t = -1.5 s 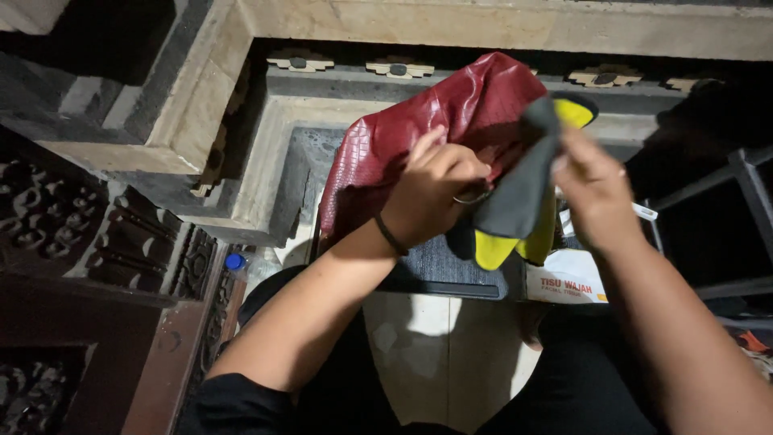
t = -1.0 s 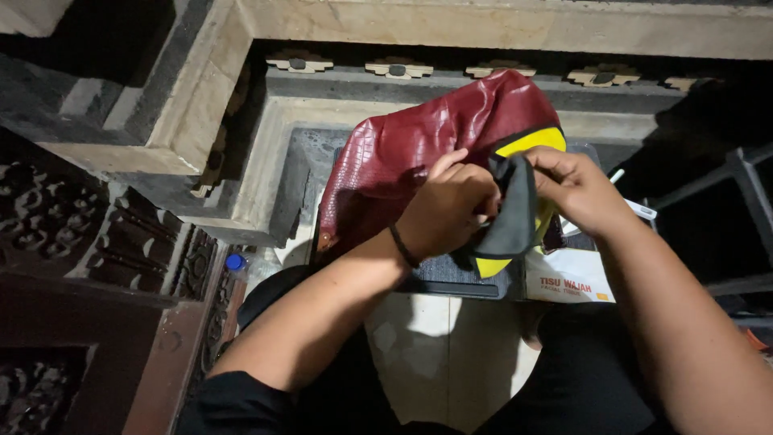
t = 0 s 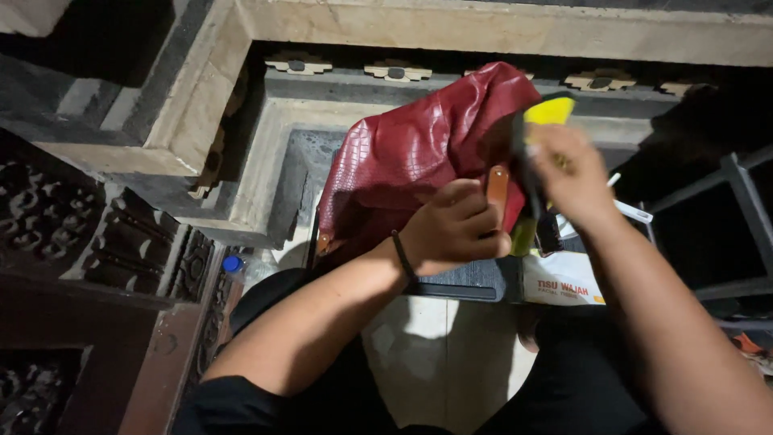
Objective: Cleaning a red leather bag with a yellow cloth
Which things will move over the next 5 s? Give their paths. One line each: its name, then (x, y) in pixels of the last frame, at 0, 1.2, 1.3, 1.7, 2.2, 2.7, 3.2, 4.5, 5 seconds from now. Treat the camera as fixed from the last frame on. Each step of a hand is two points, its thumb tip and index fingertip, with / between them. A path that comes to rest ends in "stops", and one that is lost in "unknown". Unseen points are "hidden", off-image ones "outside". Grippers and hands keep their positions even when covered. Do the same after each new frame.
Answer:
red leather bag: (423, 151) (408, 145) (408, 145) (408, 145) (436, 149) (423, 154) (437, 154) (440, 179) (431, 183)
yellow and gray cloth: (531, 169) (509, 186) (507, 186) (509, 192) (508, 206) (490, 227) (503, 219) (501, 231) (509, 227)
left hand: (501, 220)/(500, 238) (472, 189)/(462, 184) (469, 186)/(456, 181) (471, 178)/(463, 161) (451, 191)/(450, 179) (479, 196)/(468, 163) (454, 214)/(446, 185) (444, 194)/(438, 195) (442, 183)/(438, 195)
right hand: (538, 151)/(533, 155) (489, 197)/(498, 163) (473, 218)/(490, 160) (490, 189)/(494, 164) (523, 165)/(524, 153) (474, 193)/(472, 181) (501, 169)/(498, 170) (487, 176)/(485, 188) (491, 155)/(495, 174)

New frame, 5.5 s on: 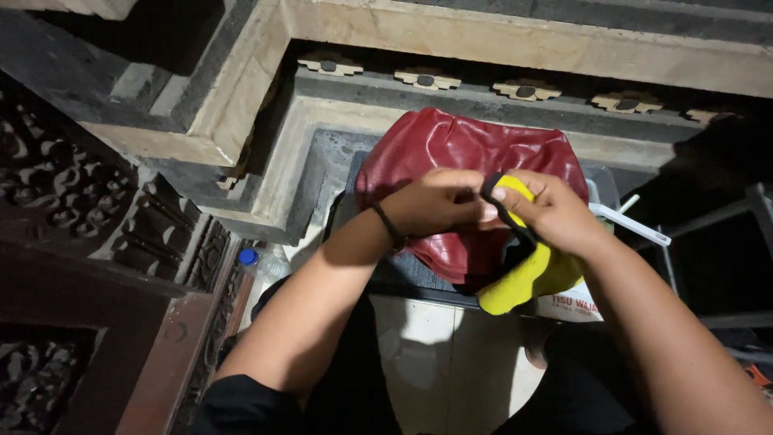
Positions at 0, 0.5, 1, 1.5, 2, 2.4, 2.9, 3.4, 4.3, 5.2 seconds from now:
red leather bag: (469, 163) (469, 165) (510, 181) (503, 198) (534, 171) (497, 194) (515, 192) (542, 161) (505, 154) (521, 139)
yellow and gray cloth: (529, 254) (533, 245) (611, 162) (562, 167) (538, 211) (568, 162) (608, 134) (654, 249) (519, 214) (495, 225)
left hand: (491, 214)/(485, 208) (505, 202)/(498, 205) (470, 119)/(468, 123) (494, 121)/(498, 117) (482, 118)/(490, 112) (493, 244)/(494, 177) (508, 201)/(503, 168) (491, 144)/(473, 105) (458, 115)/(465, 117) (466, 150)/(442, 90)
right hand: (491, 189)/(499, 203) (510, 165)/(514, 184) (742, 122)/(727, 81) (590, 129)/(590, 90) (464, 226)/(466, 196) (508, 187)/(513, 170) (612, 108)/(622, 116) (743, 271)/outside (543, 138)/(558, 139) (477, 195)/(504, 206)

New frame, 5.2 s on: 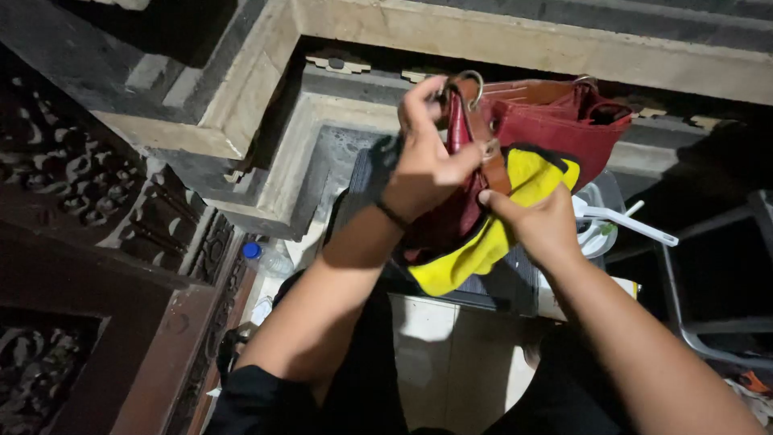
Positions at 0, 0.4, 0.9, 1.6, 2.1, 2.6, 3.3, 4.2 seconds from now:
red leather bag: (525, 139) (530, 139) (516, 149) (505, 150) (539, 137) stops
yellow and gray cloth: (498, 224) (495, 226) (519, 219) (531, 210) (505, 224) (507, 221) (500, 224) (501, 226)
left hand: (471, 149)/(449, 90) (475, 192)/(503, 168) (483, 174)/(488, 152) (467, 140)/(479, 136) (490, 156)/(497, 157) (488, 159)/(489, 151) (482, 162)/(491, 158) (502, 172)/(501, 170)
right hand: (480, 194)/(507, 205) (497, 196)/(500, 173) (582, 173)/(570, 169) (567, 177)/(550, 166) (498, 179)/(509, 166) (483, 168)/(502, 155) (496, 161)/(507, 155) (511, 152)/(517, 159)

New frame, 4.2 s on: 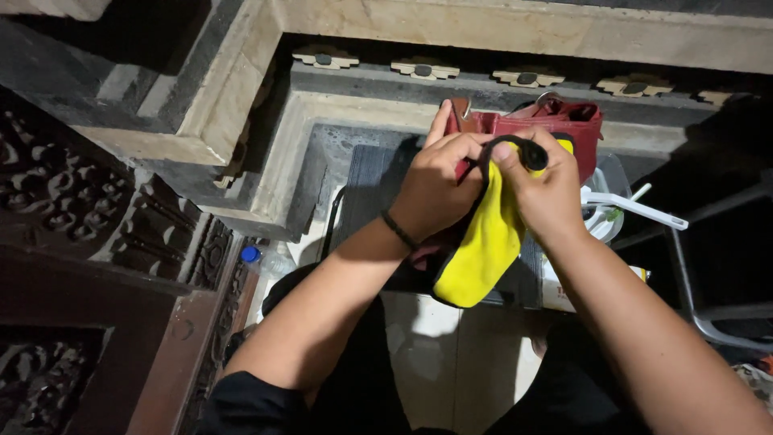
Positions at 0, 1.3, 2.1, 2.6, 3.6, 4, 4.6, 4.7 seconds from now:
red leather bag: (525, 130) (506, 142) (496, 143) (505, 148) (504, 151) (506, 149) (506, 145) (506, 141)
left hand: (491, 163)/(490, 162) (463, 141)/(459, 147) (467, 147)/(465, 146) (471, 150)/(467, 153) (468, 155)/(465, 158) (468, 156)/(466, 161) (466, 151)/(465, 157) (465, 149)/(464, 154)
right hand: (499, 142)/(507, 149) (469, 182)/(479, 158) (484, 183)/(481, 166) (483, 187)/(475, 169) (494, 193)/(474, 174) (501, 198)/(472, 177) (487, 185)/(480, 173) (488, 185)/(481, 172)

